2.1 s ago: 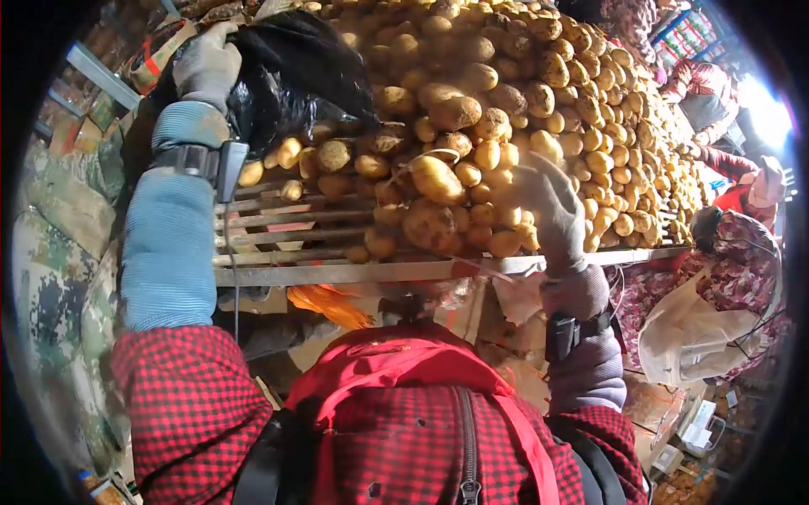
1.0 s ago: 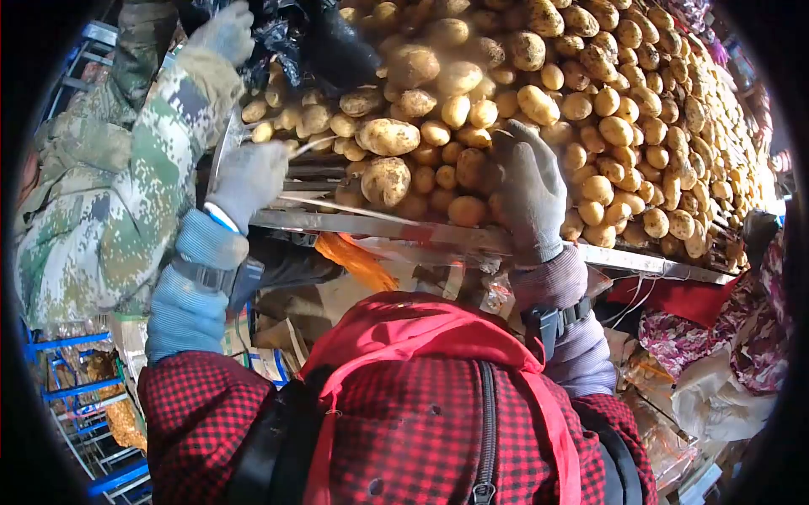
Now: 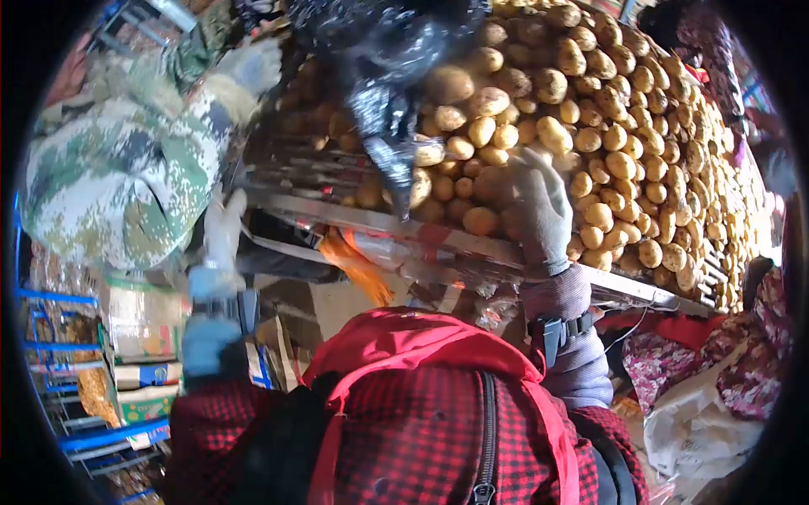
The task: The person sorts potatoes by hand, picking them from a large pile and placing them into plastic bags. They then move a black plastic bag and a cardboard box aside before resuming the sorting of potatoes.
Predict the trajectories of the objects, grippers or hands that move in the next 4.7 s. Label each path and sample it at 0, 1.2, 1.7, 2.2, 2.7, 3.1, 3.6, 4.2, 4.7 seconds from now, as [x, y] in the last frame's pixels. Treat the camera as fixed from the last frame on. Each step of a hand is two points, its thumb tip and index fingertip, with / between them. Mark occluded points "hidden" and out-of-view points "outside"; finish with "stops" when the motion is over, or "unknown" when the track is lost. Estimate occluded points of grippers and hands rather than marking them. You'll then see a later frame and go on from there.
large round dirt-speckled potato: [412, 187] [412, 187] [415, 184] [494, 170] [536, 199] [528, 234] [542, 224] [547, 211] [550, 218]
long dirt-speckled potato: [425, 151] [425, 151] [425, 151] [425, 151] [391, 140] [530, 168] [546, 176] [549, 165] [547, 173]
left hand: [238, 190]/[231, 176] [315, 327]/[316, 322] [413, 205]/[429, 157] [504, 200]/[483, 114] [401, 183]/[422, 150] [531, 183]/[535, 130] [479, 103]/[476, 69] [399, 15]/outside [397, 12]/[392, 10]
right hand: [534, 172]/[528, 155] [537, 173]/[527, 155] [535, 174]/[527, 157] [541, 173]/[504, 154] [581, 180]/[528, 161] [510, 232]/[514, 169] [509, 210]/[523, 167] [524, 185]/[532, 155] [565, 176]/[540, 156]

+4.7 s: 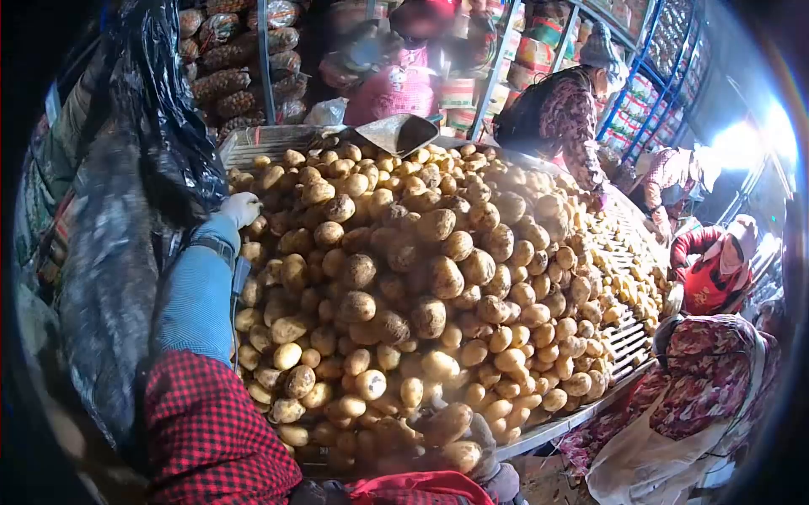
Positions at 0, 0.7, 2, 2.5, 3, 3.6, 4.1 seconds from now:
large round dirt-speckled potato: [458, 456] [462, 459] [470, 463] [584, 482] [577, 502] outside outside
long dirt-speckled potato: [445, 424] [456, 429] [477, 430] [610, 458] [607, 482] outside outside
blemished brown potato: hidden [229, 261] [406, 372] [576, 436] [562, 479] outside outside
left hand: [261, 207]/[255, 200] [240, 273]/[237, 252] [411, 351]/[414, 330] [591, 445]/[581, 402] [610, 471]/[611, 447] outside/[591, 499] [514, 472]/[541, 461]
right hand: [462, 420]/[433, 401] [445, 451]/[448, 415] [491, 432]/[462, 408] [606, 463]/[593, 433] [607, 481]/[597, 464] outside outside

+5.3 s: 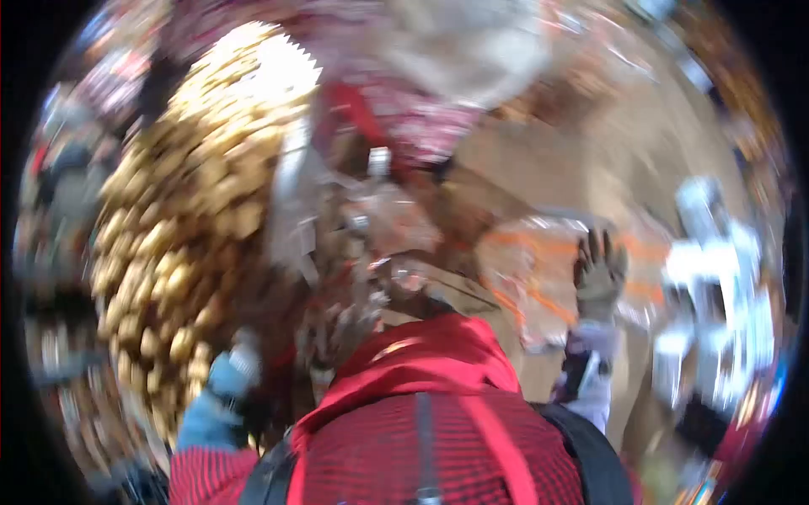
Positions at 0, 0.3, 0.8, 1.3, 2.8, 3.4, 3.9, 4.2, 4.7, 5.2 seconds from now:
smooth oval yellow potato: hidden hidden hidden hidden hidden hidden hidden [170, 443] [153, 407] [180, 350]
left hand: [305, 302]/[297, 277] [289, 298]/[274, 265] [281, 295]/[267, 259] [176, 392]/[146, 384] [181, 444]/[166, 441] [180, 462]/[174, 460] [176, 436]/[172, 436] [172, 439]/[164, 438] [165, 411]/[134, 396] [178, 415]/[159, 406]
right hand: [622, 253]/[609, 229] [430, 171]/[398, 175] [219, 227]/[216, 223] [211, 239]/[214, 234] [215, 252]/[218, 225] [226, 237]/[232, 222] [231, 235]/[242, 212] [214, 247]/[225, 219] [152, 372]/[151, 360] [163, 345]/[161, 331]

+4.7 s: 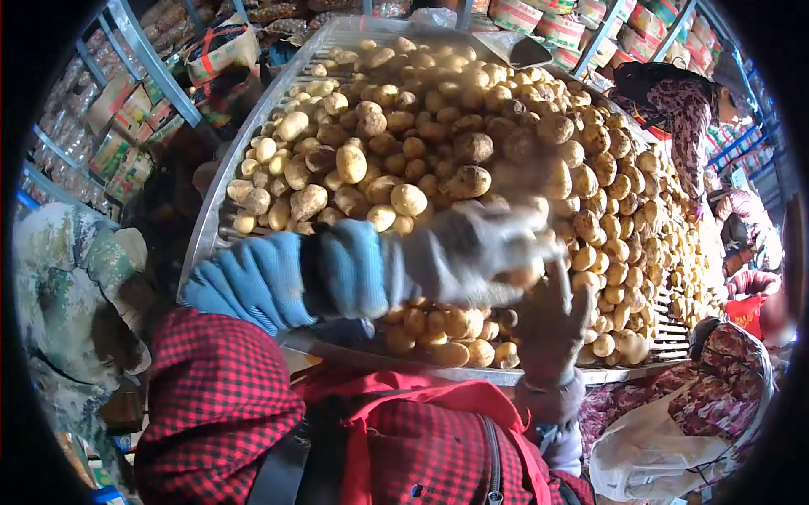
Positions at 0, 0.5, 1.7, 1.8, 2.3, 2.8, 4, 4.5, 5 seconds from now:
smooth oval yellow potato: [523, 270] [551, 305] [547, 306] [547, 306] [543, 320] [541, 337] [555, 330] [566, 331] [558, 328]
round potato with dark patches: hidden hidden [303, 125] [300, 129] [337, 142] hidden [569, 287] [579, 287] [570, 285]
left hand: [511, 292]/[551, 241] [394, 185]/[406, 147] [311, 142]/[322, 106] [305, 144]/[317, 109] [352, 135]/[348, 113] [545, 315]/[572, 277] [470, 203]/[493, 172] [555, 199]/[568, 175] [427, 164]/[436, 129]
right hand: [573, 302]/[556, 261] [567, 291]/[561, 261] [581, 290]/[554, 262] [580, 289]/[554, 262] [520, 313]/[547, 282] [571, 294]/[536, 271] [542, 315]/[578, 291] [547, 303]/[575, 274] [547, 310]/[577, 280]

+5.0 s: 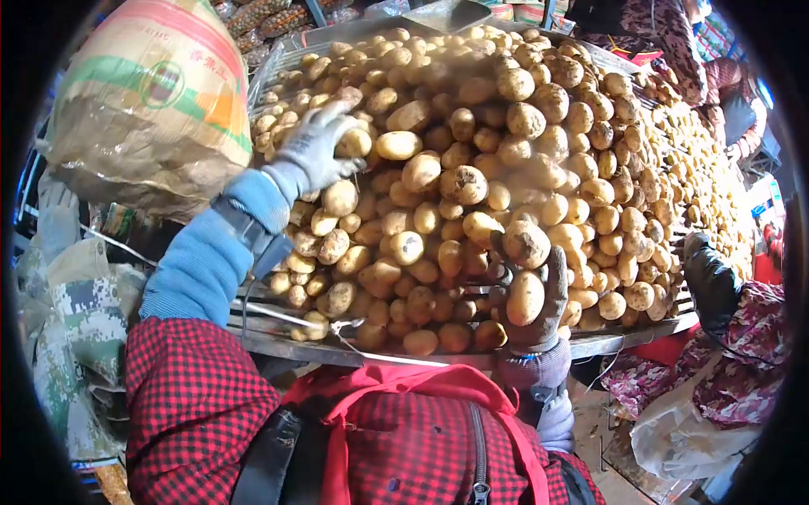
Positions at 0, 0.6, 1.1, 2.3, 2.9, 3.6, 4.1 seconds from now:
smooth oval yellow potato: [525, 298] [524, 299] [514, 295] [524, 299] [538, 309] [569, 454] outside
round potato with dark patches: [526, 244] [524, 244] [511, 241] [524, 245] [546, 256] [599, 429] outside
left hand: [355, 156]/[355, 120] [412, 168]/[427, 128] [385, 152]/[412, 127] [306, 127]/[312, 102] [365, 200]/[381, 172] [363, 190]/[382, 161] [364, 165]/[389, 143]
right hand: [507, 279]/[538, 236] [504, 285]/[553, 248] [516, 273]/[538, 230] [510, 278]/[542, 247] [583, 259]/[543, 231] [600, 444]/[605, 407] outside/[568, 501]

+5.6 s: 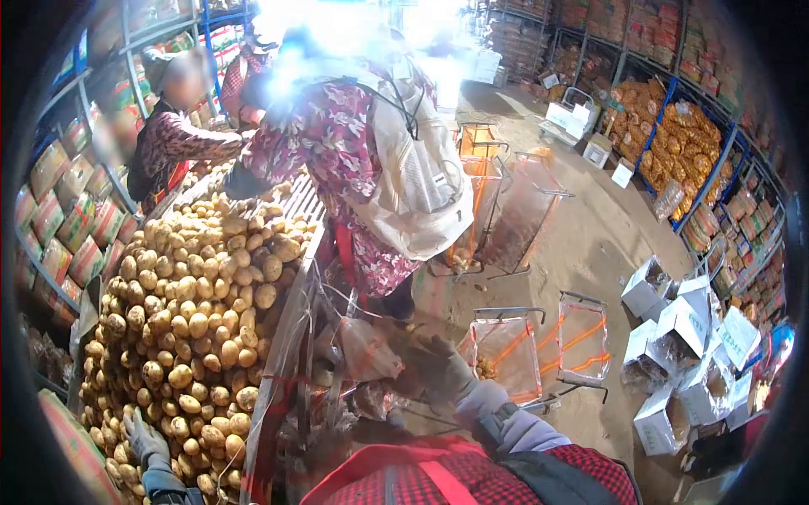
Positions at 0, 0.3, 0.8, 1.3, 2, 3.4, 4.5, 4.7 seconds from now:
left hand: [147, 432]/[135, 410] [148, 433]/[135, 410] [149, 432]/[135, 407] [151, 434]/[137, 412] [173, 354]/[145, 319] [176, 354]/[148, 324] [189, 290]/[181, 253] [229, 282]/[235, 249]
right hand: [434, 339]/[410, 340] [410, 347]/[390, 350] [368, 352]/[352, 346] [257, 261]/[248, 260] [245, 271]/[238, 269] [194, 221]/[192, 212] [292, 223]/[280, 232] [291, 218]/[277, 227]

